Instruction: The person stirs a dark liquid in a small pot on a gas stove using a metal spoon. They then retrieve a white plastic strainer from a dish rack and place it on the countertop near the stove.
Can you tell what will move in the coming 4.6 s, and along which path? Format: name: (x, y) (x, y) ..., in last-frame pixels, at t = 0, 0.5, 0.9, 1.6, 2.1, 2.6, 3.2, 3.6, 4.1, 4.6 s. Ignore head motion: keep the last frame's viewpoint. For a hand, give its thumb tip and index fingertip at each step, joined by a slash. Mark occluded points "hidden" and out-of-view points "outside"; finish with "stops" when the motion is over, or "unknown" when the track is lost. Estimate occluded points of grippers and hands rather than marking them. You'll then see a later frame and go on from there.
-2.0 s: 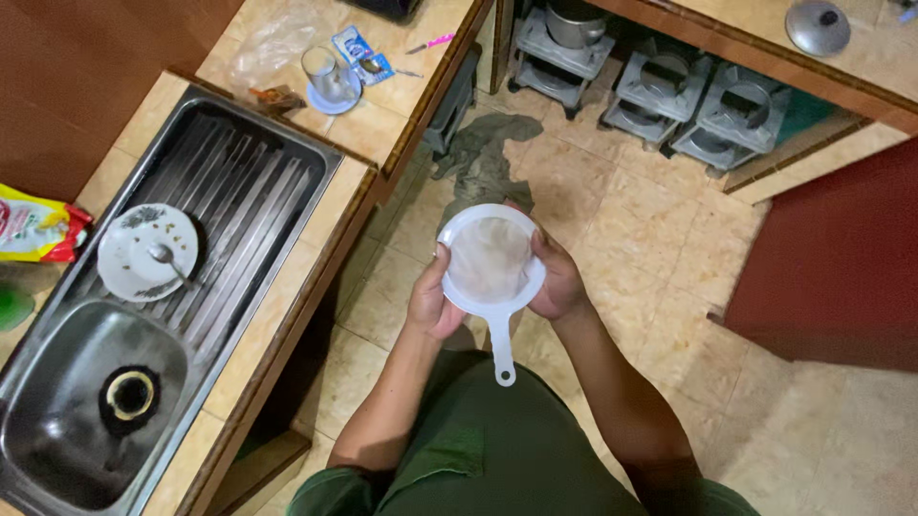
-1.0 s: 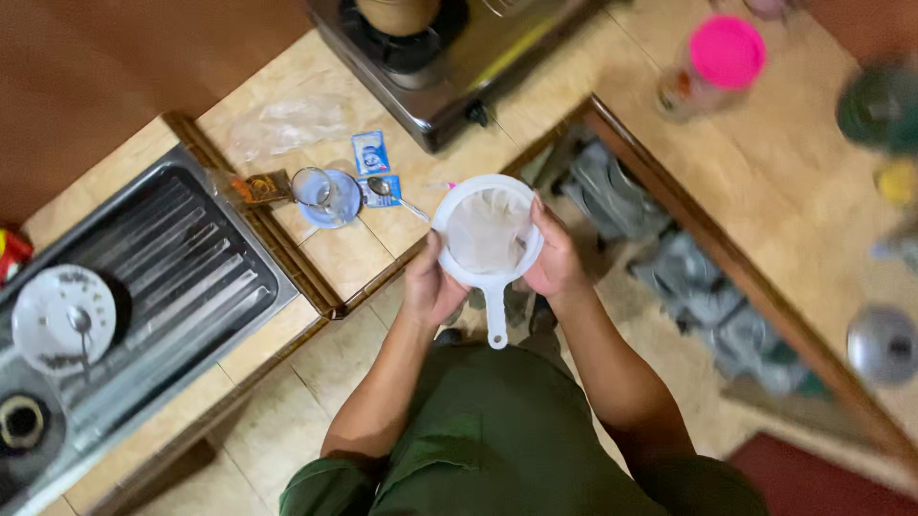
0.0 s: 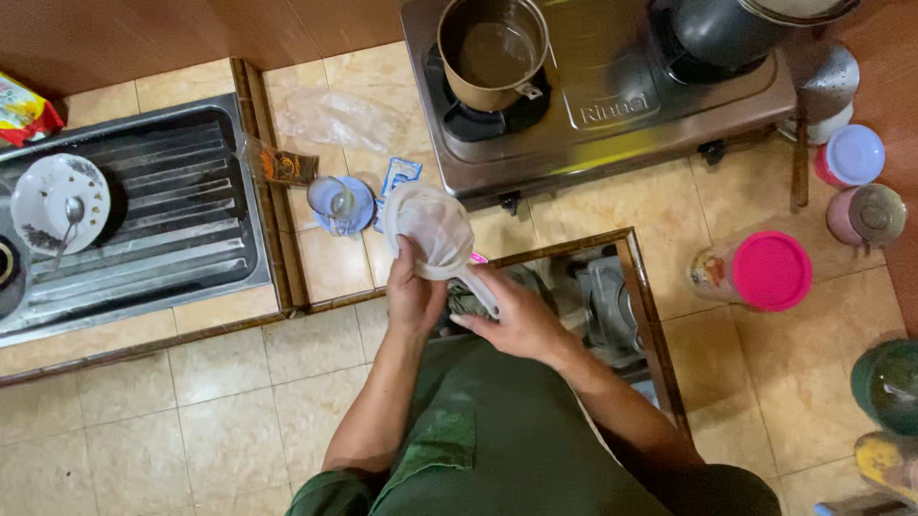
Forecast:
white plastic strainer: (429, 231) (441, 178) (422, 194) (326, 201) (328, 202) (335, 204) (340, 203) (342, 202) (338, 202) (335, 203)
left hand: (403, 243)/(433, 219) (382, 204)/(375, 198) (394, 185)/(361, 147) (294, 251)/(284, 245) (358, 223)/(337, 209) (384, 227)/(346, 210) (375, 211)/(354, 221) (337, 201)/(295, 150) (344, 200)/(306, 170) (368, 221)/(346, 215)
right hand: (473, 307)/(473, 268) (480, 242)/(470, 229) (473, 237)/(458, 228) (371, 222)/(363, 225) (375, 231)/(371, 227) (373, 240)/(373, 227) stops

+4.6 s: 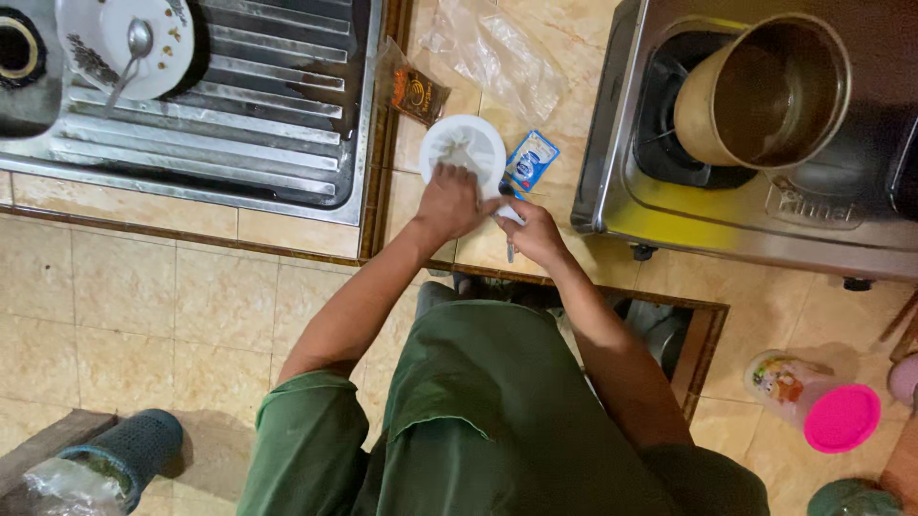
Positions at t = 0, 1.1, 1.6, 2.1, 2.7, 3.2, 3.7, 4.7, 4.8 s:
left hand: (499, 202)/(468, 176) (443, 169)/(420, 154) (447, 155)/(419, 136) (442, 155)/(427, 146) (457, 168)/(413, 135) (437, 167)/(413, 134) (451, 159)/(416, 135) (454, 182)/(399, 132) (450, 181)/(400, 132)
right hand: (497, 220)/(500, 196) (466, 155)/(475, 118) (455, 149)/(466, 115) (460, 154)/(474, 121) (472, 150)/(473, 130) (466, 164)/(481, 107) (462, 155)/(480, 133) (468, 174)/(499, 106) (470, 174)/(497, 107)

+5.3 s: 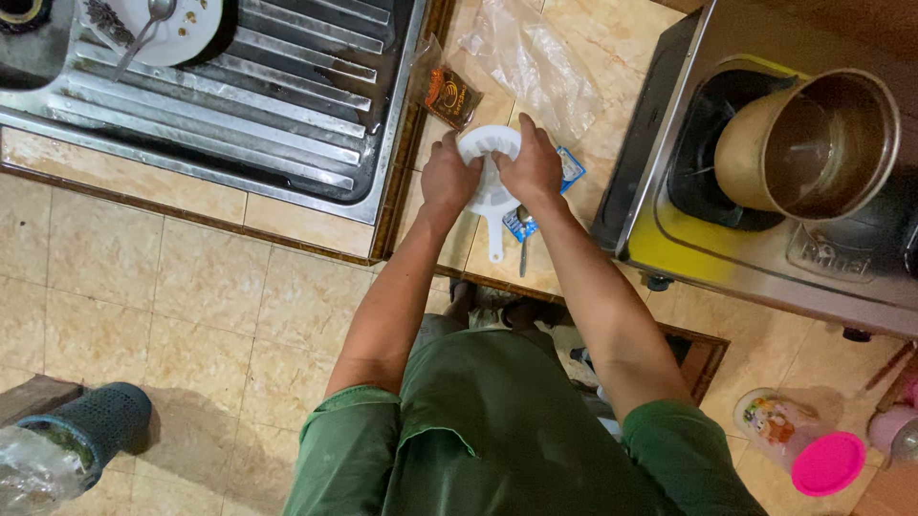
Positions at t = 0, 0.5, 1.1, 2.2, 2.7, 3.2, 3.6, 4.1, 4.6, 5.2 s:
white plastic strainer: (491, 169) (494, 168) (497, 173) (488, 266) stops
left hand: (482, 159)/(451, 133) (479, 156)/(454, 140) (492, 173)/(449, 126) (535, 333)/(550, 339) (636, 478)/(609, 490) outside outside outside outside outside
right hand: (495, 155)/(525, 110) (517, 163)/(549, 138) (513, 208)/(540, 190) (542, 337)/(544, 314) outside/(603, 511) outside outside outside outside outside

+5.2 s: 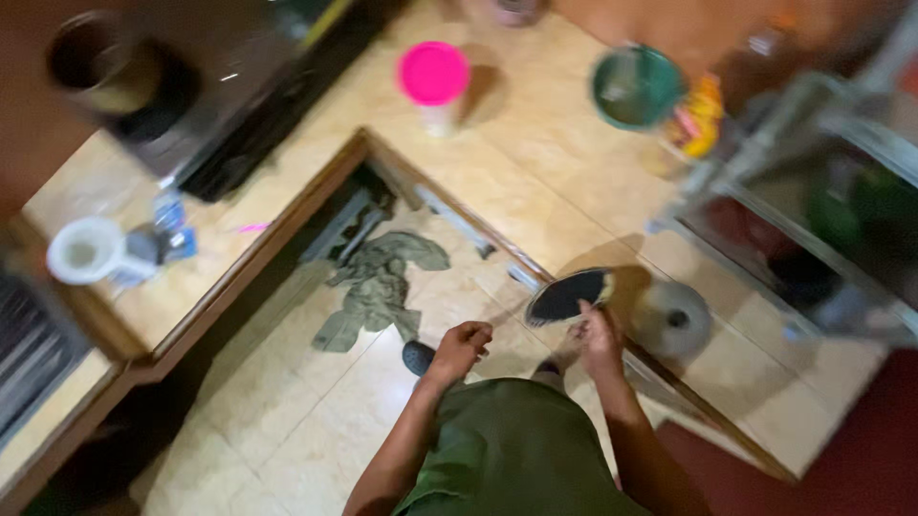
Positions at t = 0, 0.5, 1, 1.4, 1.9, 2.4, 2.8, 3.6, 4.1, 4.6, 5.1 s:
round black pot holder with patterned trim: (568, 297) (318, 324) (251, 245) (235, 159) (217, 158) (195, 162) (180, 154) (215, 156) (233, 160) (198, 132) (195, 114)
left hand: (483, 331)/(486, 329) (258, 342)/(281, 334) (200, 271)/(214, 272) (187, 176)/(193, 175) (168, 159)/(187, 163) (127, 145)/(171, 153) (142, 155)/(156, 156) (138, 145)/(183, 159) (161, 155)/(175, 155) (148, 142)/(156, 141) (138, 125)/(154, 127)
right hand: (593, 308)/(582, 307) (327, 302)/(319, 308) (258, 217)/(243, 223) (238, 136)/(231, 143) (180, 128)/(179, 120) (190, 147)/(151, 150) (160, 132)/(140, 108) (178, 96)/(182, 110) (221, 100)/(215, 116) (179, 91)/(173, 103) (176, 75)/(179, 82)

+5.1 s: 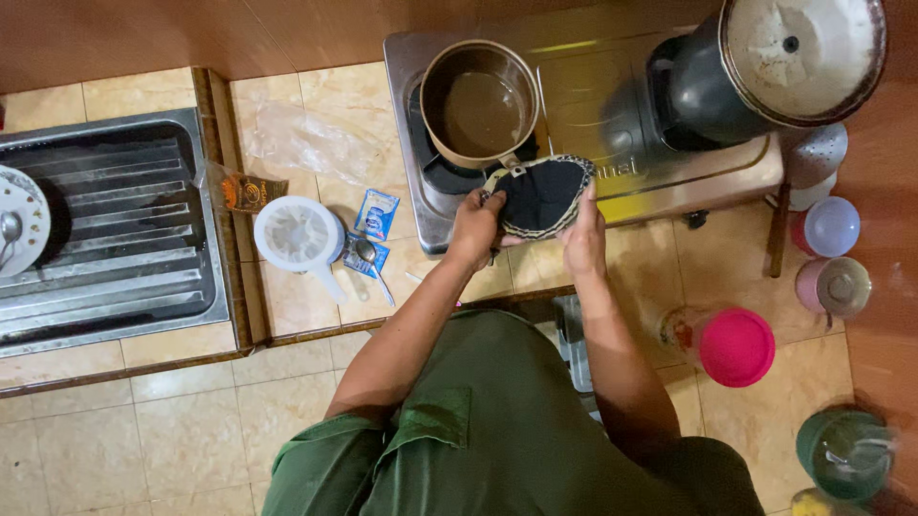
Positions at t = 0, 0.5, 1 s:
round black pot holder with patterned trim: (541, 196) (531, 190) (512, 194)
right hand: (587, 190)/(568, 177) (566, 185)/(559, 170) (525, 192)/(539, 153)

